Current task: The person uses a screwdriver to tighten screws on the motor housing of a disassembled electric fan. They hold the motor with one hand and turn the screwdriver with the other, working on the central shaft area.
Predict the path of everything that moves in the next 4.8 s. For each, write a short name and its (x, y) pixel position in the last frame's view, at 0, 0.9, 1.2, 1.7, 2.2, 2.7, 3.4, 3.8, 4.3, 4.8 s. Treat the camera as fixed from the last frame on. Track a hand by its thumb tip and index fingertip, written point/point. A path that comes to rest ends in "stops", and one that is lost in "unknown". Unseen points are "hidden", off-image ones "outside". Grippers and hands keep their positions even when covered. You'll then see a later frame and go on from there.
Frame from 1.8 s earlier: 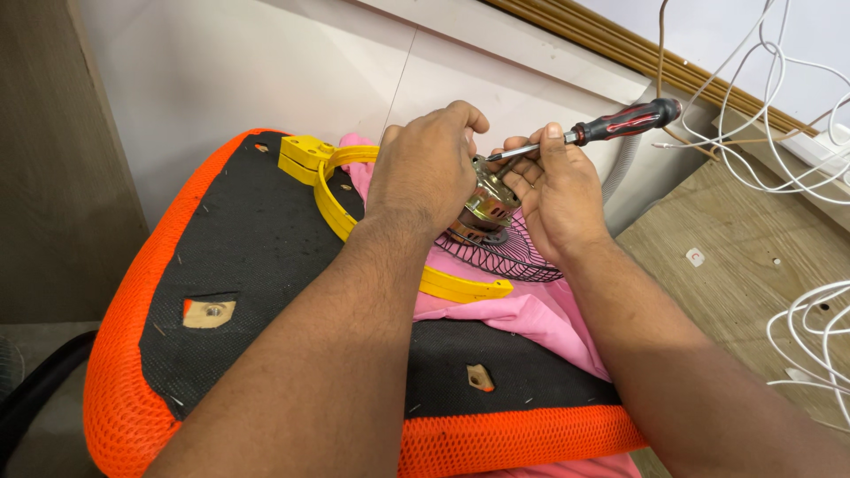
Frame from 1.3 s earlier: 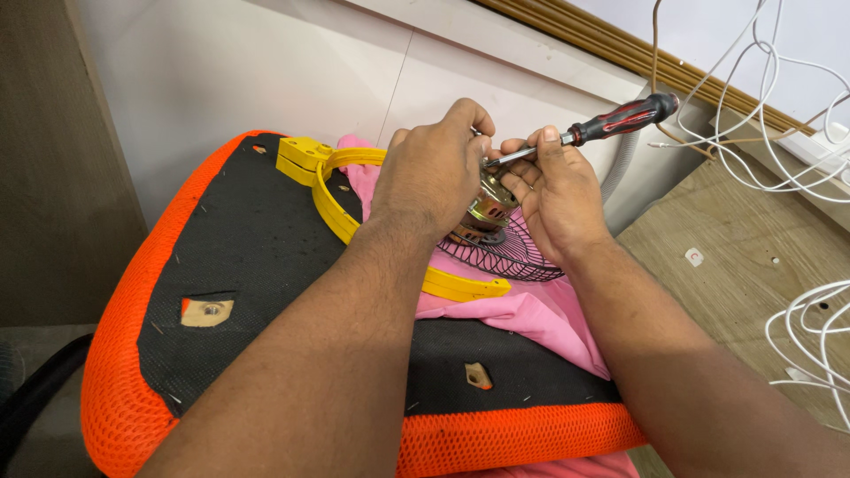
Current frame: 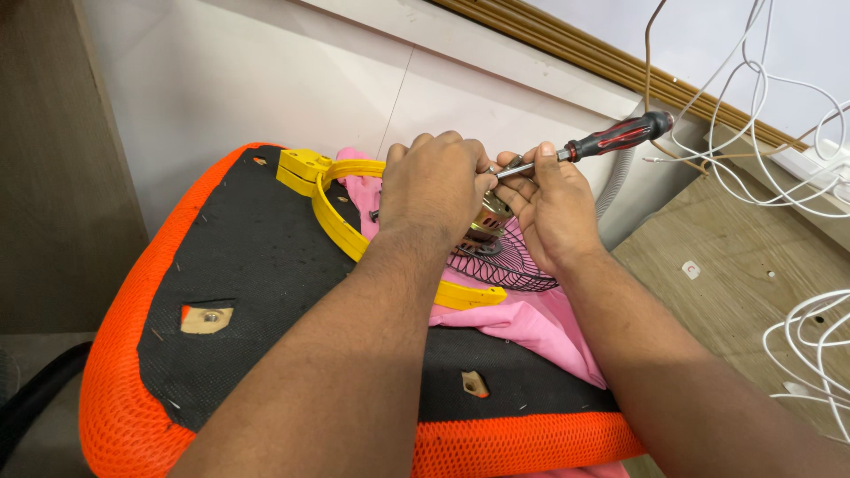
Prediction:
red and black screwdriver: (586, 147) (588, 142) (604, 114) (587, 99) (605, 142) (576, 139) (573, 144) (573, 143) (596, 121) (540, 59)
metal fan motor: (486, 216) (485, 213) (487, 213) (485, 213) (486, 203) (473, 201) stops
left hand: (492, 184)/(480, 177) (486, 173)/(467, 172) (488, 178)/(469, 177) (479, 169)/(471, 177) (459, 150)/(453, 159) (462, 144)/(467, 143) (464, 176)/(453, 166) (461, 180)/(455, 170) (464, 180)/(465, 171) (461, 179)/(441, 105)
right hand: (551, 145)/(527, 159) (553, 143)/(527, 158) (566, 114)/(535, 130) (556, 104)/(528, 127) (583, 128)/(554, 139) (554, 133)/(530, 150) (548, 137)/(524, 153) (547, 135)/(525, 152) (567, 118)/(537, 134) (512, 84)/(480, 107)

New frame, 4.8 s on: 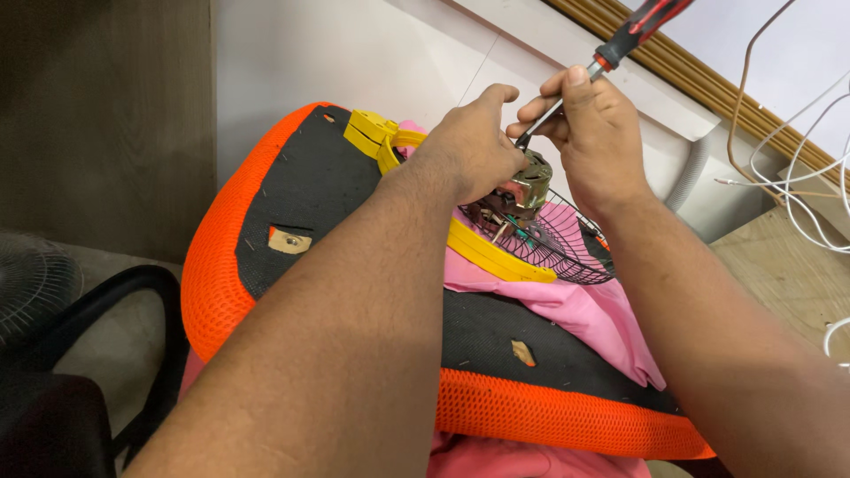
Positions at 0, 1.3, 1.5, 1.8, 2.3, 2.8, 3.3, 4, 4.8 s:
red and black screwdriver: (612, 52) (600, 34) (597, 36) (590, 34) (602, 42) (588, 92) (561, 102) (557, 115) (562, 113)
left hand: (515, 162)/(506, 91) (519, 163)/(508, 116) (520, 163)/(505, 119) (521, 164)/(513, 117) (517, 161)/(528, 116) (520, 166)/(512, 142) (507, 156)/(506, 151) (515, 162)/(512, 168) (528, 151)/(507, 130)
right hand: (581, 73)/(545, 94) (577, 59)/(545, 85) (564, 71)/(535, 79) (556, 74)/(535, 86) (564, 83)/(550, 96) (580, 124)/(559, 138) (567, 133)/(543, 147) (562, 144)/(537, 159) (568, 146)/(543, 159)

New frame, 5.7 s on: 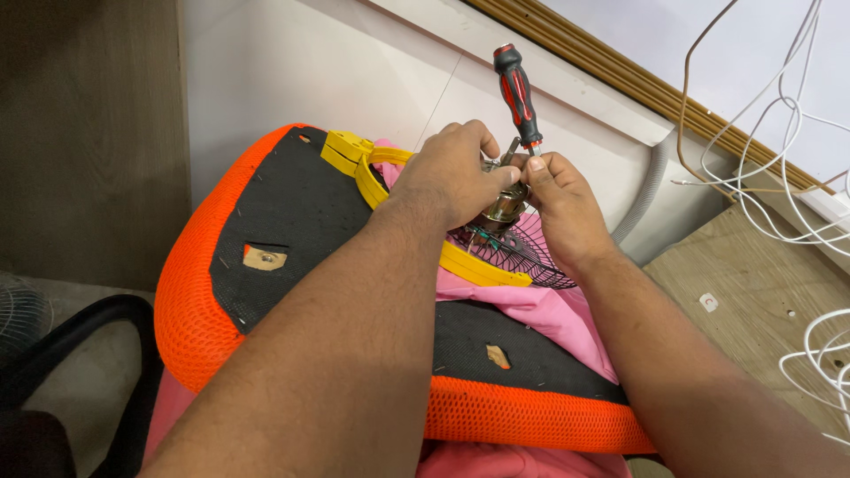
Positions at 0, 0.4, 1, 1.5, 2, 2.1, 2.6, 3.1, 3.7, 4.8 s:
left hand: (509, 175)/(486, 156) (505, 177)/(483, 162) (497, 170)/(500, 167) (503, 178)/(487, 160) (495, 174)/(499, 172) (498, 177)/(499, 162) (497, 178)/(485, 166) (490, 177)/(502, 174) (498, 175)/(494, 180) (492, 186)/(502, 183)

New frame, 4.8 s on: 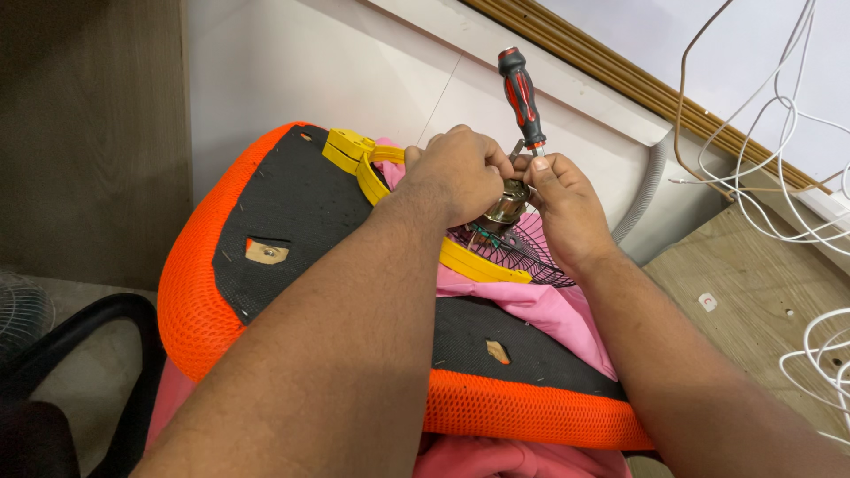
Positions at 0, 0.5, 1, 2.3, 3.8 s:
red and black screwdriver: (531, 129) (534, 130) (533, 130) (537, 131) (535, 100)
left hand: (492, 184)/(503, 182) (501, 184)/(492, 160) (504, 178)/(491, 172) (505, 183)/(492, 180) (502, 182)/(495, 171)
right hand: (541, 158)/(519, 171) (544, 157)/(521, 170) (545, 158)/(523, 172) (547, 159)/(526, 169) (545, 126)/(530, 145)

